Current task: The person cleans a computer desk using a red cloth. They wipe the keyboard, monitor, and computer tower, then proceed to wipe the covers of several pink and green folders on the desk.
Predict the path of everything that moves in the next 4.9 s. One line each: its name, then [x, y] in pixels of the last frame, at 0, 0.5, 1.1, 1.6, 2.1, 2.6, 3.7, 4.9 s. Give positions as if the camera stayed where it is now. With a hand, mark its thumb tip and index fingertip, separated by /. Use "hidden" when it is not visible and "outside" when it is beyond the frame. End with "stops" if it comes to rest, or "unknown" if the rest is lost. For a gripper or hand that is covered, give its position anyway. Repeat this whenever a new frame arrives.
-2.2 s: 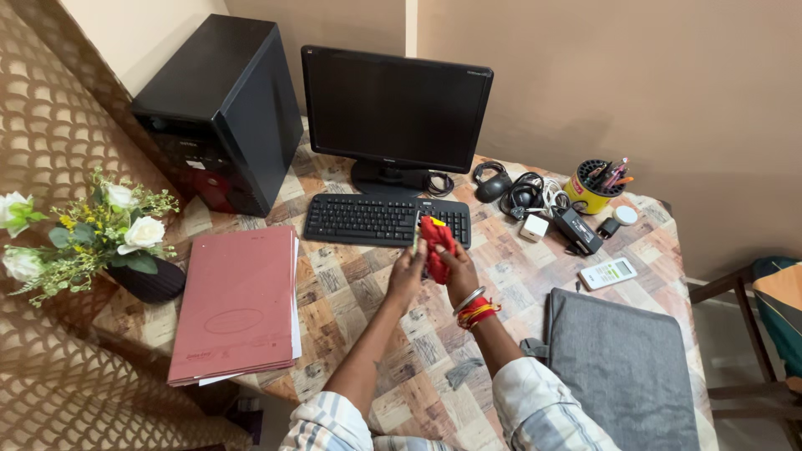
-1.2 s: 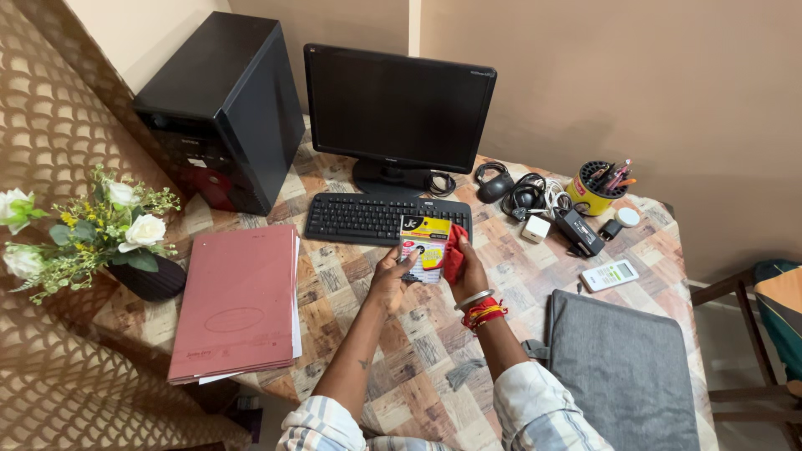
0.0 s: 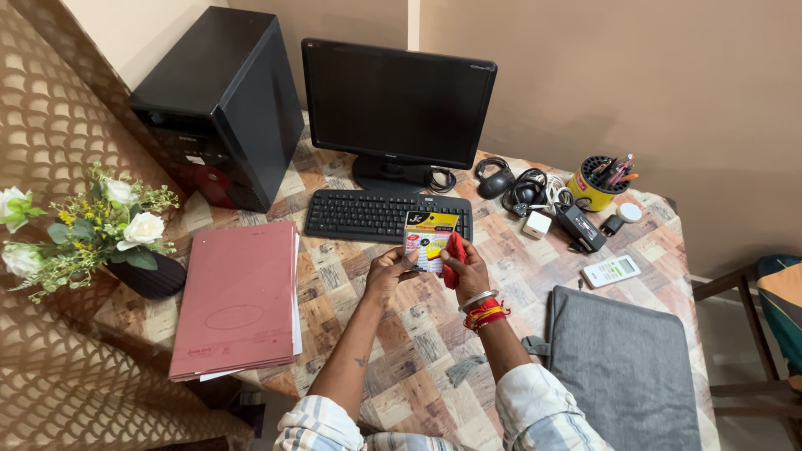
red cloth: [452, 256] [449, 252] [436, 227] [450, 266] [461, 271] [501, 284] [507, 279] [469, 283]
small yellow and white packet: [429, 241] [421, 244] [423, 249] [426, 250] [440, 240] [476, 244] [556, 235] [556, 235]
left hand: [416, 254]/[418, 252] [413, 258]/[413, 245] [418, 260]/[417, 250] [416, 257]/[416, 242] [437, 244]/[429, 243] [470, 249]/[469, 244] [514, 248]/[501, 227] [368, 281]/[359, 264]
right hand: [443, 253]/[449, 238] [439, 260]/[444, 240] [442, 247]/[443, 222] [458, 254]/[455, 247] [455, 264]/[454, 249] [518, 272]/[510, 269] [515, 299]/[515, 279] [452, 297]/[463, 273]

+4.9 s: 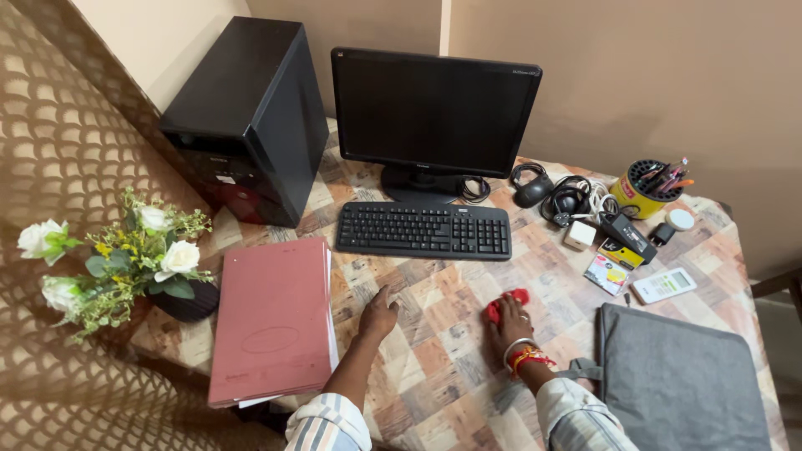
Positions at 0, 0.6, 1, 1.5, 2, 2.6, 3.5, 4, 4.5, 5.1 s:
red cloth: [505, 304] [456, 288] [469, 279] stops
coiled black cable: [474, 189] [474, 189] [474, 189] [470, 185] [476, 187] [489, 187] [495, 185] [498, 192] [505, 204] [498, 208]
left hand: [397, 303]/[386, 284] [426, 295]/[423, 274] [442, 258]/[437, 237] [442, 246]/[434, 226] [442, 245]/[434, 226] [442, 248]/[432, 227] [456, 226]/[446, 207] [468, 228]/[457, 217] [466, 230]/[462, 220] [472, 227]/[470, 228]
right hand: [488, 319]/[499, 294] [460, 305]/[460, 281] [465, 237]/[468, 221] [476, 211]/[472, 187] [486, 202]/[481, 198] [497, 194]/[494, 192] [510, 201]/[498, 197] [511, 208]/[499, 202] [519, 218]/[507, 211] [511, 223]/[501, 216]

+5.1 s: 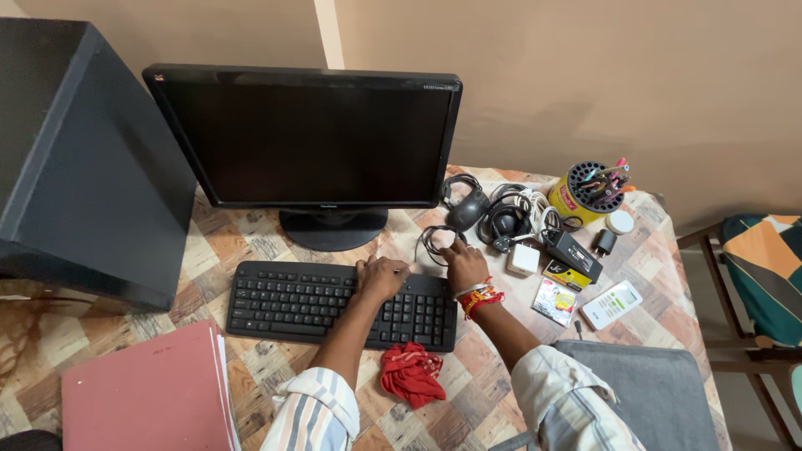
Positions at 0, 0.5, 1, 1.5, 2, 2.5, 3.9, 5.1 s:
red cloth: [411, 375] [411, 375] [411, 375] [411, 375] [411, 375] [426, 277] [317, 264] [407, 268]
black keyboard: [341, 307] [337, 305] [344, 293] stops
left hand: [409, 271]/[407, 269] [408, 266]/[398, 269] [408, 253]/[399, 247] [406, 252]/[402, 253] [393, 259]/[393, 252] [362, 292]/[354, 268] [276, 299]/[265, 278] [308, 306]/[298, 283]
right hand: [455, 260]/[442, 252] [443, 266]/[429, 254] [424, 263]/[425, 248] [429, 267]/[428, 249] [390, 373]/[379, 344] [421, 283]/[421, 261] [314, 274]/[306, 250] [423, 297]/[428, 268]

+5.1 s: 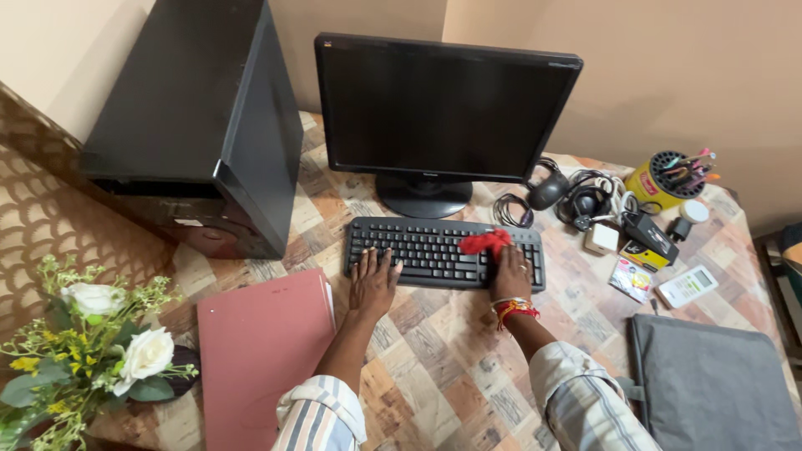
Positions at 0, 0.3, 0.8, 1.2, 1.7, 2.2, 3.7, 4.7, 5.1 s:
red cloth: [487, 244] [494, 251] [491, 263] [520, 253] [530, 251] [544, 131] [409, 154] [488, 70] [505, 90]
left hand: [399, 270]/[388, 249] [424, 278]/[413, 257] [445, 282]/[435, 261] [459, 283]/[448, 262] [446, 273]/[434, 253] [389, 118]/[370, 83] [367, 72]/[348, 41] [378, 81]/[358, 47] [377, 84]/[358, 50]
right hand: [500, 273]/[507, 246] [505, 275]/[504, 245] [511, 291]/[500, 269] [522, 257]/[533, 230] [532, 253]/[527, 237] [547, 131]/[573, 109] [426, 181]/[408, 166] [467, 88]/[464, 54] [501, 79]/[501, 53]

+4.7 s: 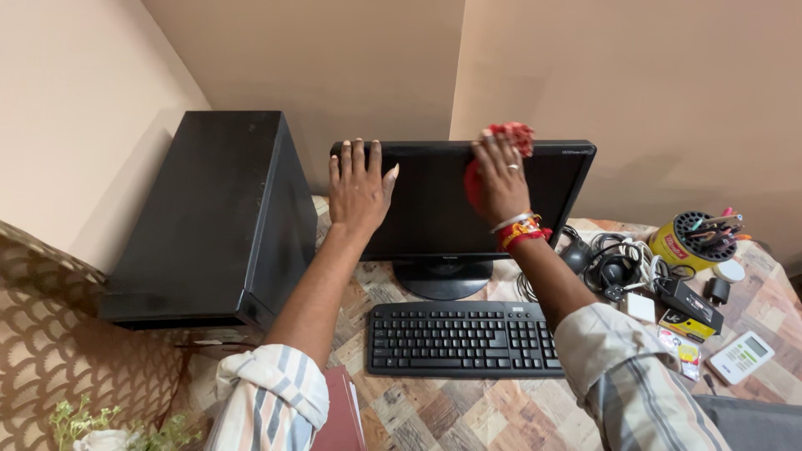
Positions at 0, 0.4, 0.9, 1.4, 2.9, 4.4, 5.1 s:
red cloth: [501, 150] [520, 168] [569, 179] [511, 201] [432, 256] [235, 229] [212, 211]
left hand: [395, 171]/[374, 141] [395, 174]/[374, 143] [434, 191]/[416, 152] [456, 223]/[447, 184] [410, 247]/[400, 208] [206, 250]/[179, 224] [220, 247]/[172, 216]
right hand: [483, 169]/[479, 140] [517, 160]/[515, 137] [575, 177]/[595, 143] [494, 244]/[476, 209] [444, 246]/[446, 232] [239, 250]/[206, 230] [228, 236]/[187, 216]

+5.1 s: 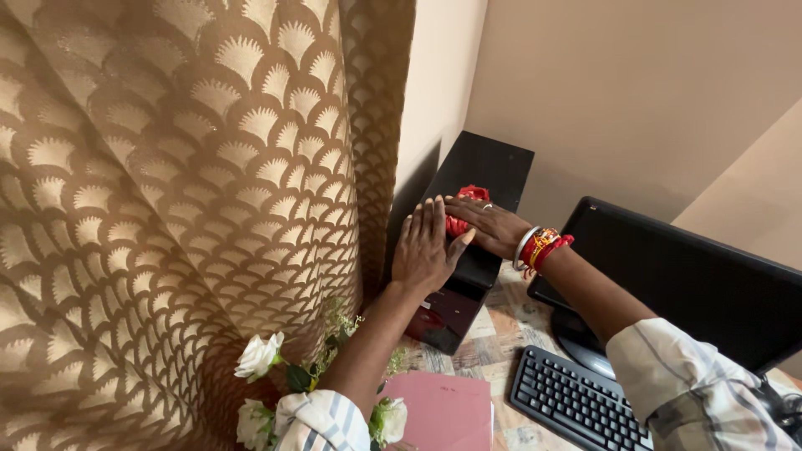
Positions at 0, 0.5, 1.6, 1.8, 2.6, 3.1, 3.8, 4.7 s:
red cloth: [466, 207] [462, 188] [463, 150] [470, 146] [509, 167] [499, 202] [468, 235] [476, 257]
left hand: [467, 237]/[435, 198] [468, 237]/[434, 198] [470, 241]/[442, 209] [467, 240]/[443, 209] [463, 235]/[441, 208] [467, 237]/[441, 200] [444, 212]/[436, 200] [462, 227]/[447, 212]
right hand: [467, 231]/[446, 203] [467, 203]/[454, 187] [452, 168]/[447, 151] [459, 162]/[456, 143] [500, 186]/[500, 163] [487, 225]/[485, 202] [441, 278]/[443, 243] [457, 295]/[451, 267]

